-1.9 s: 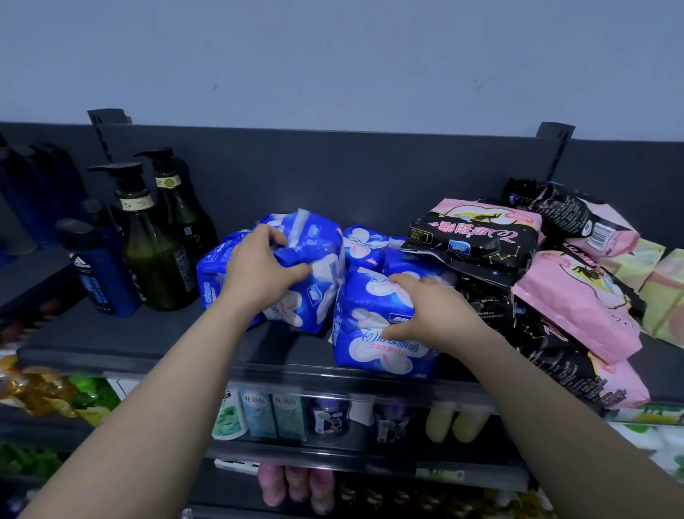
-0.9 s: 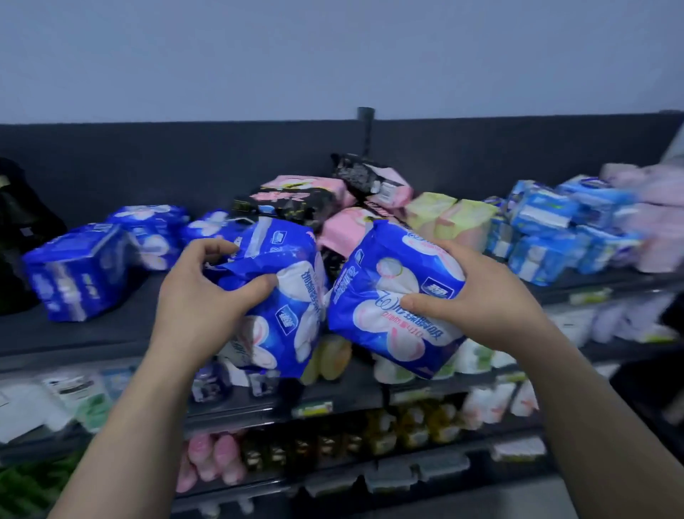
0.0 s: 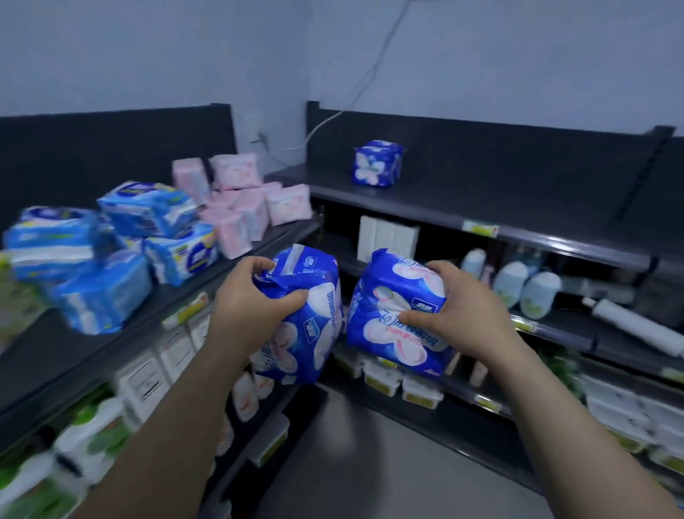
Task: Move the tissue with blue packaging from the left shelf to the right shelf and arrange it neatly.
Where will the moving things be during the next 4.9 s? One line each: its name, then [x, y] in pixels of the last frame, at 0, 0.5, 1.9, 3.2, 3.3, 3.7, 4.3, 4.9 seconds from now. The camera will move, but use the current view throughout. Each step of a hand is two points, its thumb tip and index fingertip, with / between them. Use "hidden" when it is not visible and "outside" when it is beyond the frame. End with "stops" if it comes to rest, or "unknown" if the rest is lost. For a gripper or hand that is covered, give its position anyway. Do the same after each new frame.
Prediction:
blue tissue pack: [302, 314] [343, 205] [374, 165] [367, 167] stops
blue tissue pack: [399, 311] [417, 225] [433, 182] [429, 181] [429, 180] [427, 173] stops
left hand: [305, 288]/[276, 265] [350, 193]/[336, 175] [381, 186]/[371, 155] [374, 147]/[373, 146] [377, 146]/[374, 145] [388, 147]/[386, 143] [390, 148]/[387, 145] [410, 152]/[410, 147]
right hand: [396, 316]/[421, 268] [411, 218]/[437, 192] [429, 175]/[444, 159] [424, 179]/[439, 158] [424, 178]/[439, 157] [426, 171]/[439, 153] [420, 169]/[438, 147] [427, 167]/[435, 157]

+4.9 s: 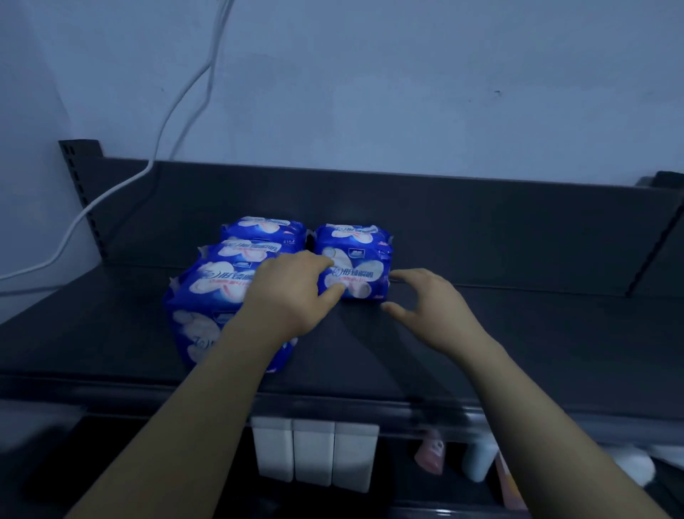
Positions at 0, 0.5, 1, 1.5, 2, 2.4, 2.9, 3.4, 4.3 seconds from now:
left hand: [341, 277]/[331, 257] [377, 427]/[346, 402] unknown
right hand: [383, 302]/[389, 269] [413, 406]/[400, 359] outside unknown

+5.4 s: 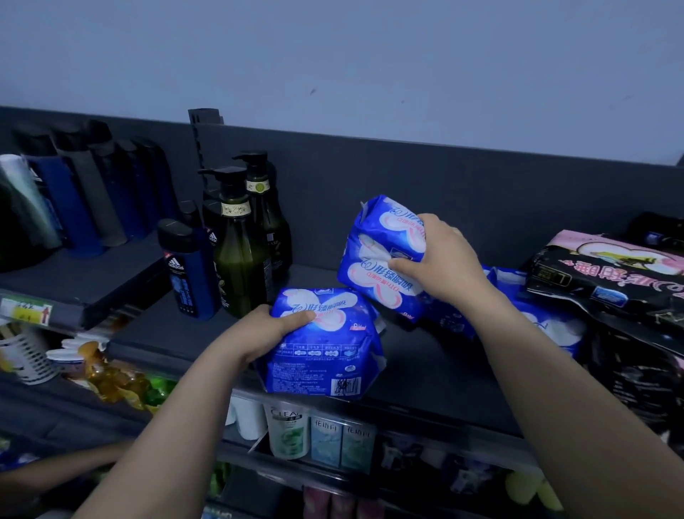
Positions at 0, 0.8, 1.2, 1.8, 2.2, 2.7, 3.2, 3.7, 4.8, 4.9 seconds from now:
blue tissue pack: [321, 342] [403, 354] outside hidden hidden hidden hidden hidden hidden hidden
blue tissue pack: [387, 258] [574, 333] outside hidden hidden hidden hidden hidden hidden hidden
left hand: [314, 312]/[295, 321] [379, 342]/[342, 301] outside unknown
right hand: [389, 258]/[415, 224] [614, 349]/[655, 294] outside unknown

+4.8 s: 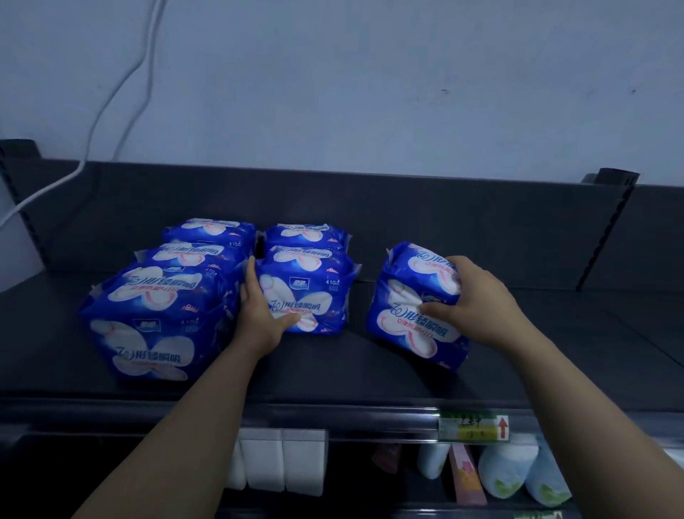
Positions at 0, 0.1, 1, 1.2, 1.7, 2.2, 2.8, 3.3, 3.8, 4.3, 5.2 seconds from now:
blue tissue pack: [306, 290] [306, 290] [299, 262] [299, 262] [299, 262] [299, 262] [299, 262] hidden hidden hidden hidden
blue tissue pack: [419, 305] [417, 310] [305, 332] [309, 332] [291, 330] [297, 332] [288, 336] [288, 336] hidden hidden hidden
left hand: [300, 315]/[251, 255] [298, 317]/[249, 258] [203, 294]/[195, 286] [200, 293]/[197, 286] [203, 295]/[200, 289] [230, 304]/[221, 292] outside unknown
right hand: [418, 308]/[440, 263] [416, 315]/[435, 269] [293, 341]/[301, 277] [307, 345]/[328, 266] [297, 344]/[315, 281] [315, 332]/[332, 272] [309, 502]/[287, 414] unknown

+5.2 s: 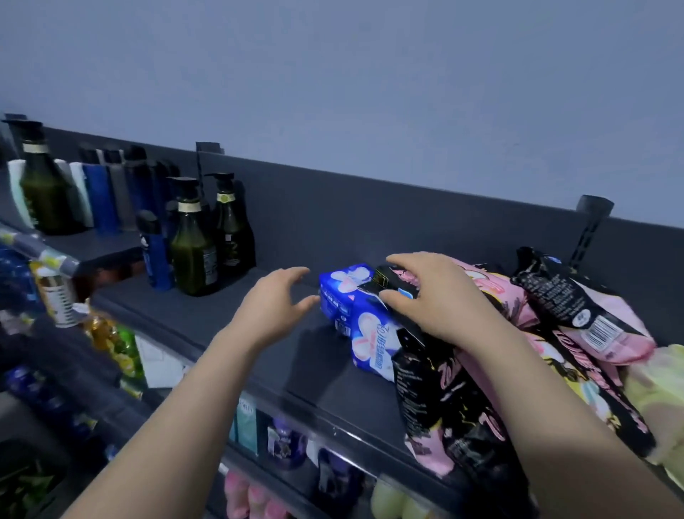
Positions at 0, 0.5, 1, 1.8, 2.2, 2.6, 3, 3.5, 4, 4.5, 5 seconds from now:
blue tissue pack: [346, 296] [337, 290] [346, 294] [275, 283] [248, 279] [252, 281] [242, 270] [236, 288] [227, 258] [240, 206] [369, 221]
blue tissue pack: [376, 338] [376, 338] [372, 323] [346, 313] [311, 295] [312, 302] [319, 307] [317, 319] [308, 320] [335, 257] [480, 306]
left hand: [317, 296]/[306, 267] [325, 294]/[331, 262] [354, 309]/[357, 286] [269, 293]/[271, 272] [257, 272]/[252, 268] [262, 284]/[249, 257] [245, 280]/[230, 239] [237, 285]/[238, 286] [234, 266]/[211, 249] [247, 216]/[219, 190] [370, 230]/[343, 193]
right hand: [384, 289]/[391, 267] [346, 293]/[355, 280] [349, 324]/[358, 311] [323, 308]/[316, 306] [290, 284]/[294, 281] [284, 292]/[315, 274] [292, 287]/[320, 261] [294, 305]/[310, 273] [269, 305]/[313, 278] [299, 228]/[349, 212] [440, 267]/[475, 251]

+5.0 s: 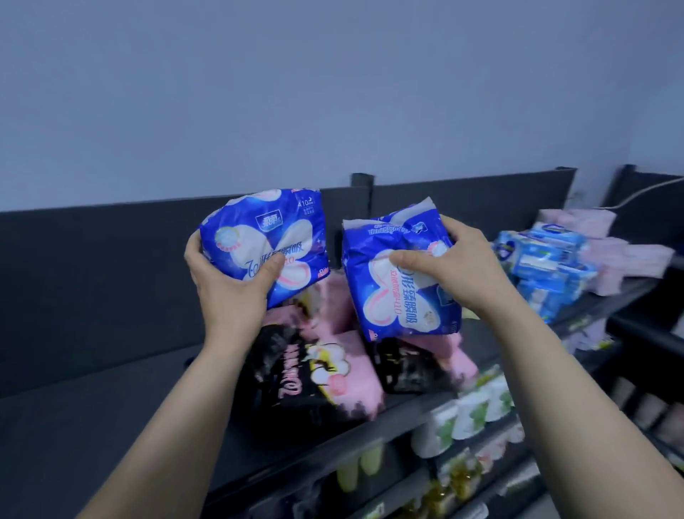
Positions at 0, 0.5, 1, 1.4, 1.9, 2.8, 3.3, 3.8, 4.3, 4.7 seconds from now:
blue tissue pack: [266, 246] [598, 257] outside outside outside outside outside outside outside outside
blue tissue pack: [401, 274] outside outside outside outside outside outside outside outside outside
left hand: [281, 255]/[208, 226] [563, 267]/[489, 234] outside/[668, 264] outside outside outside outside outside outside outside
right hand: [392, 259]/[405, 237] outside outside outside outside outside outside outside outside outside

